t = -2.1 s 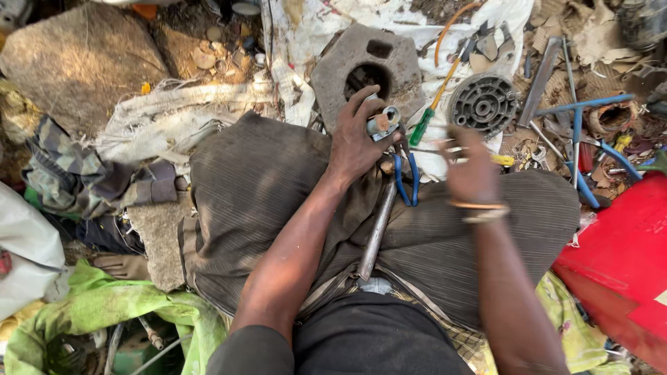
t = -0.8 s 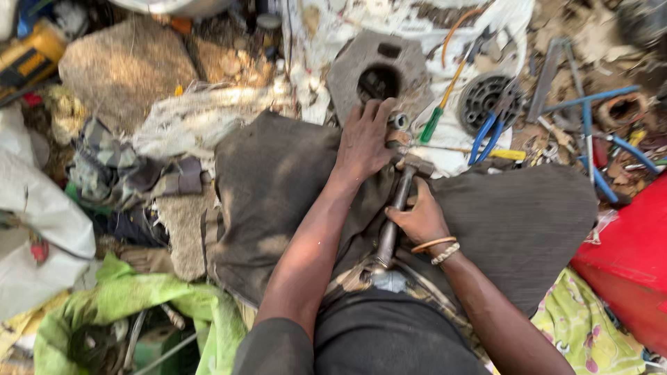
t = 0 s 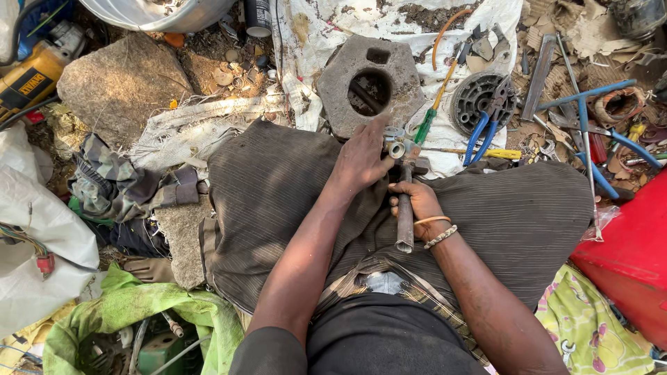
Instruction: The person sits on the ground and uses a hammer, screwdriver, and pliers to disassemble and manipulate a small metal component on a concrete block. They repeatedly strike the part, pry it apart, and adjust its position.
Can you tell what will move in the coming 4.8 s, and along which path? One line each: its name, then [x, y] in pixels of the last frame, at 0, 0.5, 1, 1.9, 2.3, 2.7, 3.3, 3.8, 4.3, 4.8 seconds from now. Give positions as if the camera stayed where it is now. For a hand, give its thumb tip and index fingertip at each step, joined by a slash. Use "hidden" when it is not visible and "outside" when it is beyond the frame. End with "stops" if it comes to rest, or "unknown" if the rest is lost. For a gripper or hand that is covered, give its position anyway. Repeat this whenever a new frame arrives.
metal-handled hammer: [405, 198] [415, 201] [434, 160] [443, 169] [424, 166] [447, 155] [426, 156] [425, 154] [454, 156] [503, 148]
small grey metal valve component: [396, 147] [392, 126] stops
left hand: [391, 159]/[387, 110] [400, 136]/[387, 103] [396, 134]/[387, 102] [391, 136]/[382, 105] stops
right hand: [394, 185]/[391, 187] [405, 192]/[411, 178] [420, 173]/[449, 141] [431, 187]/[461, 155] [415, 189]/[441, 156] [433, 178]/[457, 148] [418, 170]/[432, 149] [425, 171]/[437, 148] [456, 177]/[456, 177] [472, 187]/[468, 187]

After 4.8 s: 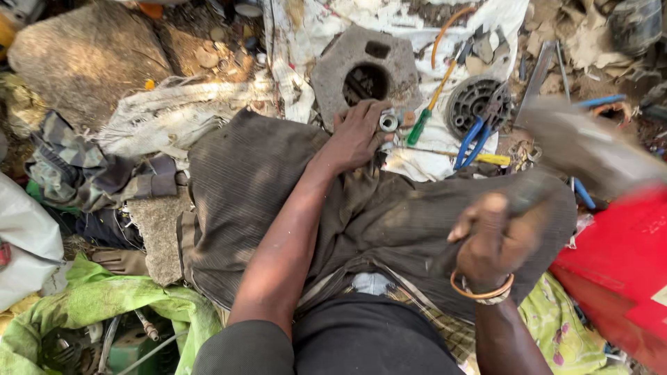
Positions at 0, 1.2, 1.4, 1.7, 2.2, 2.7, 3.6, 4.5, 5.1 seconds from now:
metal-handled hammer: [537, 187] [405, 202] [412, 207] [404, 224] stops
blue-handled pliers: [483, 127] [483, 127] [483, 127] [535, 140] [575, 146] [538, 251] outside outside [185, 327]
small grey metal valve component: [389, 122] [393, 123] [397, 125] [398, 130] [390, 121] [408, 128] [377, 133] stops
left hand: [388, 138]/[386, 106] [403, 141]/[396, 102] [408, 139]/[400, 101] [402, 143]/[402, 102] [403, 135]/[398, 99] [400, 131]/[409, 104] [358, 96]/[396, 100] [364, 106]/[394, 102] [361, 102]/[387, 97]
right hand: [481, 206]/[474, 203] [400, 181]/[392, 187] [398, 191]/[411, 181] [473, 130]/[506, 130] [527, 115]/[508, 95] [416, 149]/[435, 137] [417, 217]/[400, 197] [378, 210]/[356, 186] [381, 208]/[357, 192]

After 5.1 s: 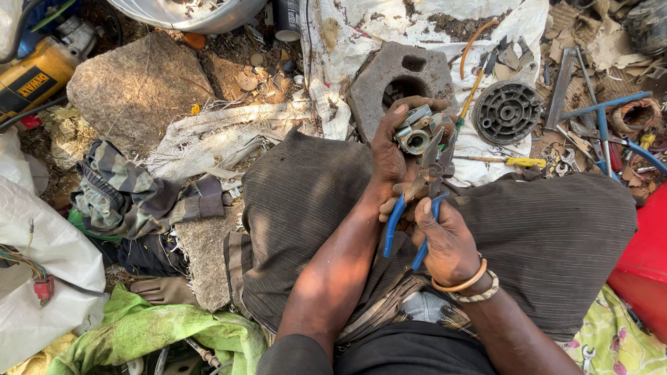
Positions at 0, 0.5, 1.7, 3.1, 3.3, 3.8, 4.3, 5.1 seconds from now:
blue-handled pliers: [422, 190] [424, 188] [447, 193] [486, 146] [488, 139] [505, 164] [440, 194] [440, 194]
small grey metal valve component: [420, 133] [421, 134] [418, 139] [431, 135] [432, 138] [427, 139] [427, 146] [429, 148]
left hand: [401, 107]/[424, 103] [403, 110]/[425, 103] [400, 110]/[426, 107] [403, 123]/[415, 112] [402, 123]/[416, 121] [398, 117]/[419, 115] [401, 124]/[424, 120] [405, 122]/[428, 121]
right hand: [428, 203]/[399, 193] [429, 200]/[394, 199] [441, 219]/[429, 208] [487, 146]/[501, 123] [496, 136]/[505, 124] [495, 180]/[485, 183] [442, 210]/[410, 198] [444, 216]/[412, 227]

